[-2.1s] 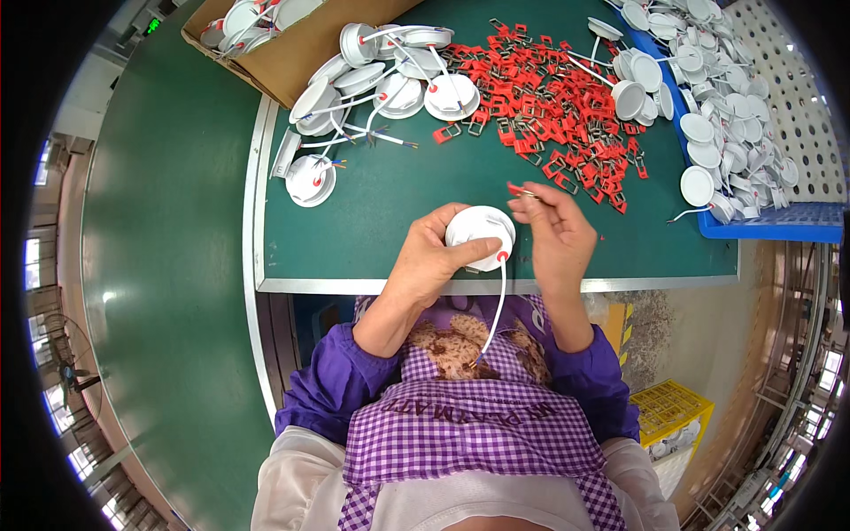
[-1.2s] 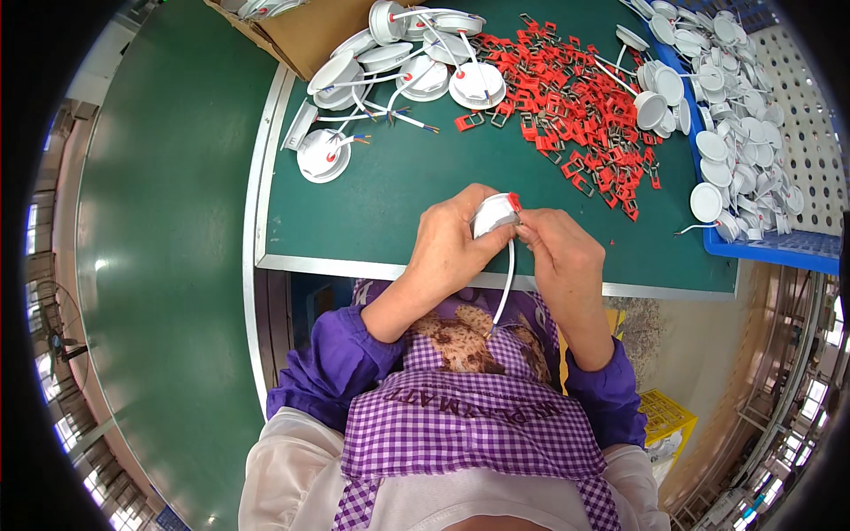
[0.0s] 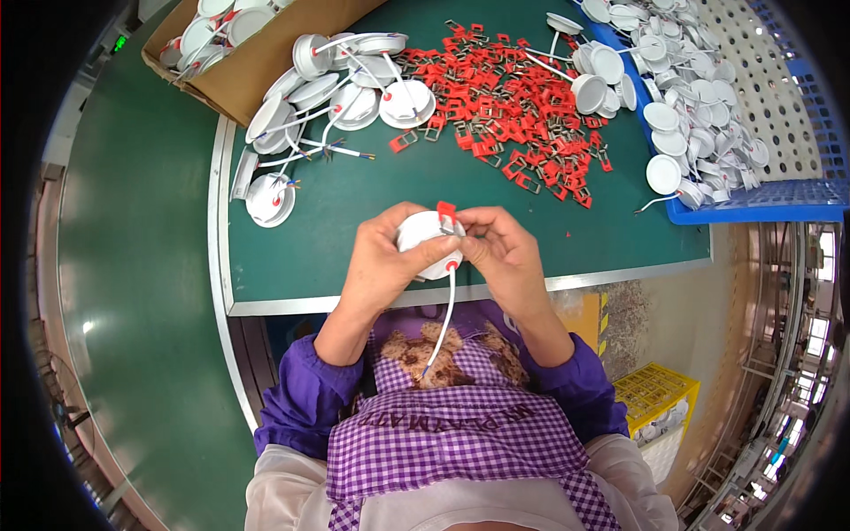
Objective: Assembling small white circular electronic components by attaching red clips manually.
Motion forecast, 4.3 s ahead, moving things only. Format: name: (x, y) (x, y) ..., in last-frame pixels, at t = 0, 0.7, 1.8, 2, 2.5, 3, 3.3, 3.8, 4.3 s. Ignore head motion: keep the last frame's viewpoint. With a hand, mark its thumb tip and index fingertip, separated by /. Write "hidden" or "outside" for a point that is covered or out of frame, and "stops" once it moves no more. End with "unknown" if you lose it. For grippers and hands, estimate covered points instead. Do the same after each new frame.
white round lamp with cable: (406, 104) (406, 104) (438, 200) (437, 203) (446, 208) (443, 219) (423, 249) (404, 234) (406, 218)
red spring clip: hidden (531, 183) (487, 171) (467, 185) (472, 192) (473, 197) (443, 224) (412, 202) (417, 186)
left hand: (456, 240)/(441, 227) outside (438, 190)/(420, 162) (448, 206)/(435, 180) (457, 217)/(449, 185) (452, 231)/(449, 196) (452, 254)/(437, 233) (418, 215)/(411, 206) (421, 230)/(401, 176)
right hand: (460, 240)/(460, 216) (545, 198)/(544, 188) (496, 182)/(497, 178) (479, 200)/(484, 188) (486, 216)/(481, 202) (473, 221)/(483, 199) (449, 245)/(448, 213) (524, 182)/(523, 169) (519, 184)/(524, 176)

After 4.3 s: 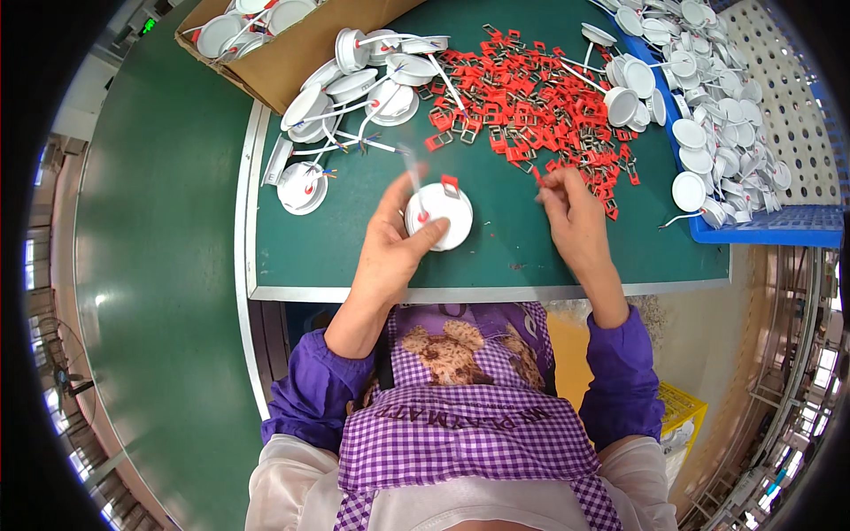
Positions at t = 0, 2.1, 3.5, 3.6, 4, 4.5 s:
white round lamp with cable: (438, 216) (443, 248) hidden hidden hidden hidden
white round lamp with cable: (410, 69) (410, 69) hidden hidden (471, 98) (462, 181)
red spring clip: (538, 178) (471, 225) hidden hidden hidden hidden
red spring clip: hidden hidden (530, 156) (529, 159) (543, 170) (510, 187)
left hand: (451, 229)/(435, 175) (474, 255)/(462, 234) (425, 84)/(427, 68) (416, 81)/(417, 73) (473, 115)/(463, 103) (463, 184)/(457, 174)
right hand: (549, 192)/(554, 184) (480, 243)/(481, 220) (538, 169)/(541, 162) (537, 174)/(541, 169) (546, 178)/(552, 175) (508, 196)/(518, 186)

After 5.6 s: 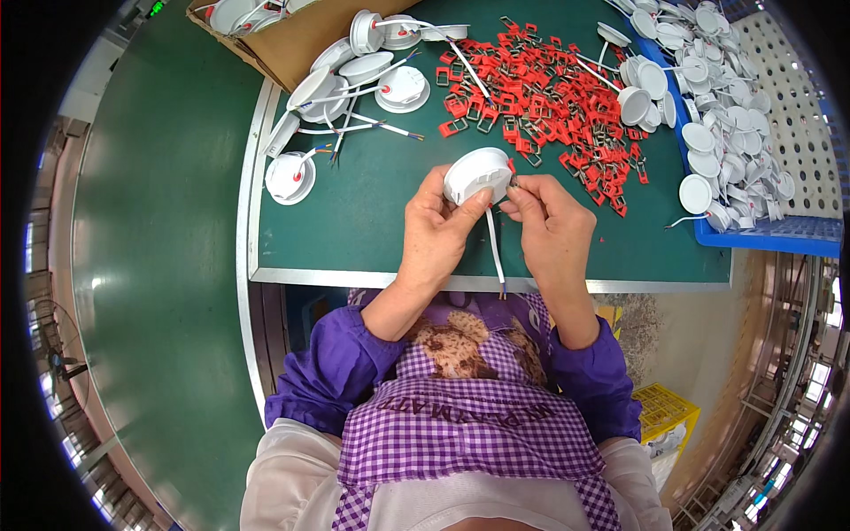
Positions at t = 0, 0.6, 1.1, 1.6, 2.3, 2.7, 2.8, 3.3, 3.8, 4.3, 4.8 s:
white round lamp with cable: (478, 178) (473, 233) (439, 202) (464, 211) (469, 210) (475, 207) (475, 205) (476, 202) (464, 239) (454, 243) hidden
red spring clip: (513, 171) (503, 215) (453, 172) (444, 195) (432, 224) (443, 228) (444, 227) hidden hidden hidden hidden
red spring clip: hidden (531, 151) (531, 153) (532, 167) (534, 187) (505, 187) (506, 184) (503, 189) (497, 227) (475, 212) hidden
left hand: (488, 191)/(478, 173) (494, 246)/(488, 223) (450, 195)/(442, 183) (448, 192)/(453, 187) (473, 212)/(460, 205) (492, 214)/(482, 196) (494, 212)/(482, 196) (493, 216)/(480, 196) (490, 266)/(479, 238) (488, 238)/(477, 227) outside
right hand: (516, 188)/(515, 184) (498, 233)/(506, 192) (530, 178)/(533, 168) (531, 179)/(539, 176) (547, 194)/(549, 190) (517, 213)/(517, 197) (522, 209)/(522, 191) (518, 208)/(516, 196) (495, 252)/(496, 213) (521, 202)/(519, 178) (519, 171)/(533, 149)

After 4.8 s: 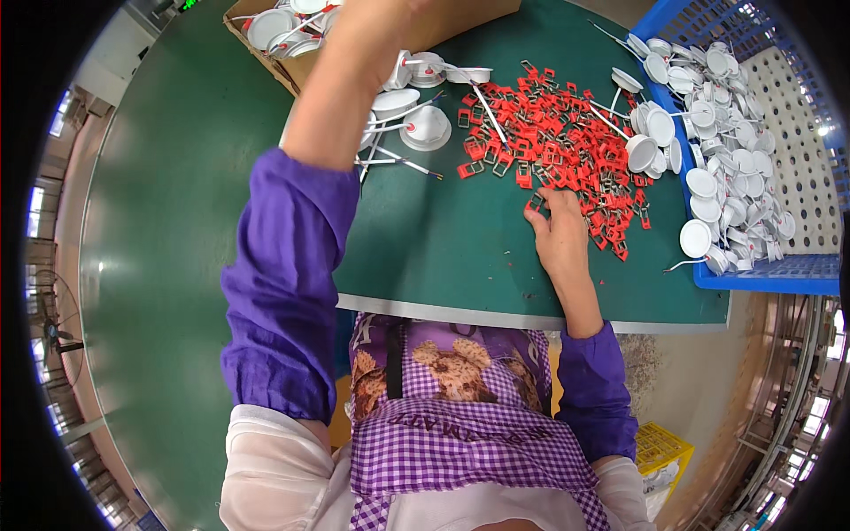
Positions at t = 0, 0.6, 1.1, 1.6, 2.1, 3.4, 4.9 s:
white round lamp with cable: (425, 129) (433, 127) (482, 234) (486, 238) (494, 243) (475, 237) (470, 254)
red spring clip: (535, 203) (536, 208) (525, 217) (517, 233) (518, 230) hidden hidden
left hand: outside (410, 117)/(418, 123) (469, 207)/(471, 205) (497, 240)/(483, 202) (499, 251)/(498, 214) (483, 258)/(472, 223) (493, 267)/(486, 241)
right hand: (530, 213)/(544, 193) (528, 217)/(547, 201) (522, 222)/(523, 215) (520, 250)/(525, 238) (521, 251)/(524, 241) (525, 224)/(531, 214) (507, 261)/(506, 252)

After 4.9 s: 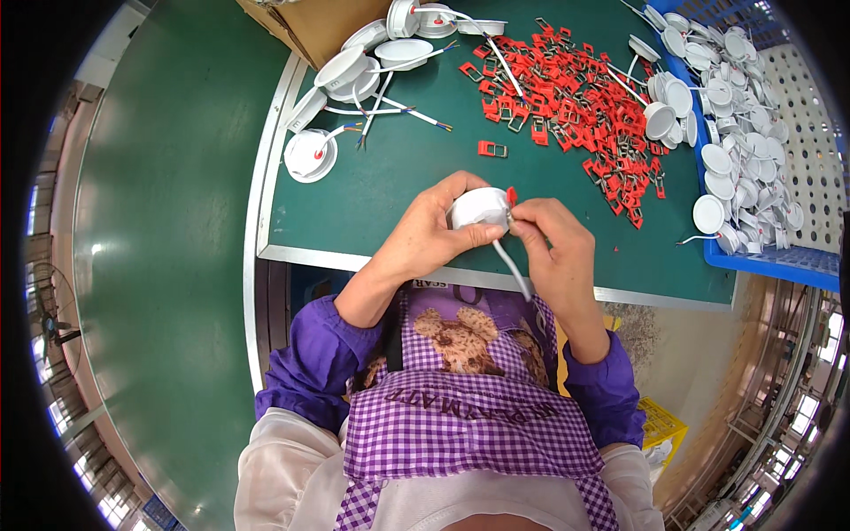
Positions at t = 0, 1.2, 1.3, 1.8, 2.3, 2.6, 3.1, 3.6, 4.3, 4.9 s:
white round lamp with cable: (404, 53) (404, 53) (419, 53) (508, 62) (498, 155) (502, 156) (509, 159) (511, 159) (515, 164) (521, 178)
red spring clip: (491, 149) (495, 151) (493, 152) (548, 150) (542, 160) (540, 159) (548, 163) (548, 153) (556, 159) (554, 171)
left hand: (504, 228)/(496, 199) (431, 18)/outside (416, 55)/(410, 37) (496, 86)/(479, 70) (502, 167)/(495, 147) (509, 175)/(494, 157) (517, 180)/(502, 164) (519, 180)/(505, 163) (519, 189)/(505, 169) (519, 203)/(508, 180)
right hand: (519, 222)/(519, 212) (503, 160)/(512, 146) (502, 161)/(511, 148) (553, 160)/(556, 154) (544, 174)/(550, 166) (543, 182)/(544, 169) (550, 182)/(551, 169) (555, 182)/(557, 165) (552, 179)/(554, 162) (553, 189)/(553, 180)

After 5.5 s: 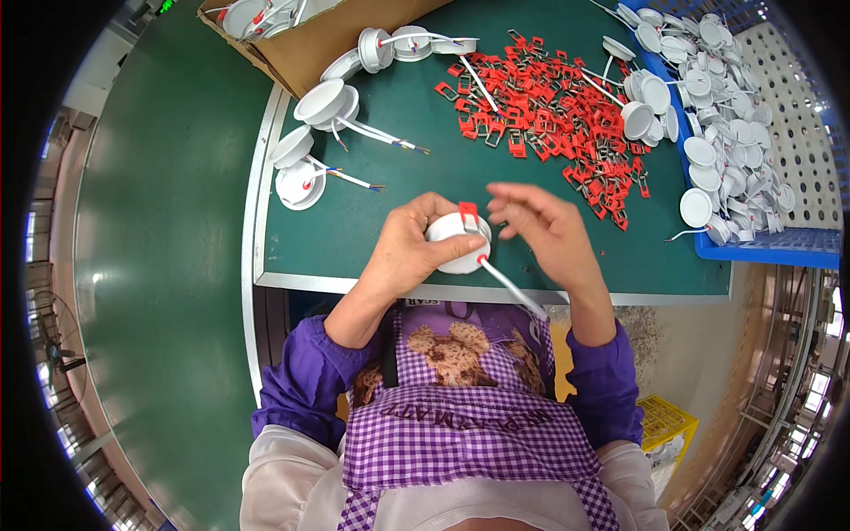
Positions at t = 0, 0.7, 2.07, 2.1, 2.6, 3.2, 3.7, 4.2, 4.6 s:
white round lamp with cable: (458, 242) (440, 206) (467, 209) (467, 208) (470, 224) (468, 233) (481, 253) (482, 241) (480, 260)
red spring clip: (517, 145) (499, 146) (490, 200) (491, 199) (499, 208) (486, 205) (499, 227) (502, 221) (502, 243)
left hand: (479, 239)/(466, 223) (428, 182)/(421, 172) (483, 218)/(466, 195) (483, 218)/(466, 196) (489, 242)/(472, 219) (496, 228)/(480, 220) (504, 245)/(491, 238) (504, 258)/(492, 219) (506, 269)/(494, 243)
right hand: (502, 209)/(494, 190) (498, 158)/(507, 158) (501, 217)/(502, 208) (500, 217)/(502, 208) (498, 227)/(506, 195) (524, 180)/(522, 171) (516, 146)/(528, 130) (515, 205)/(512, 213) (501, 219)/(502, 228)

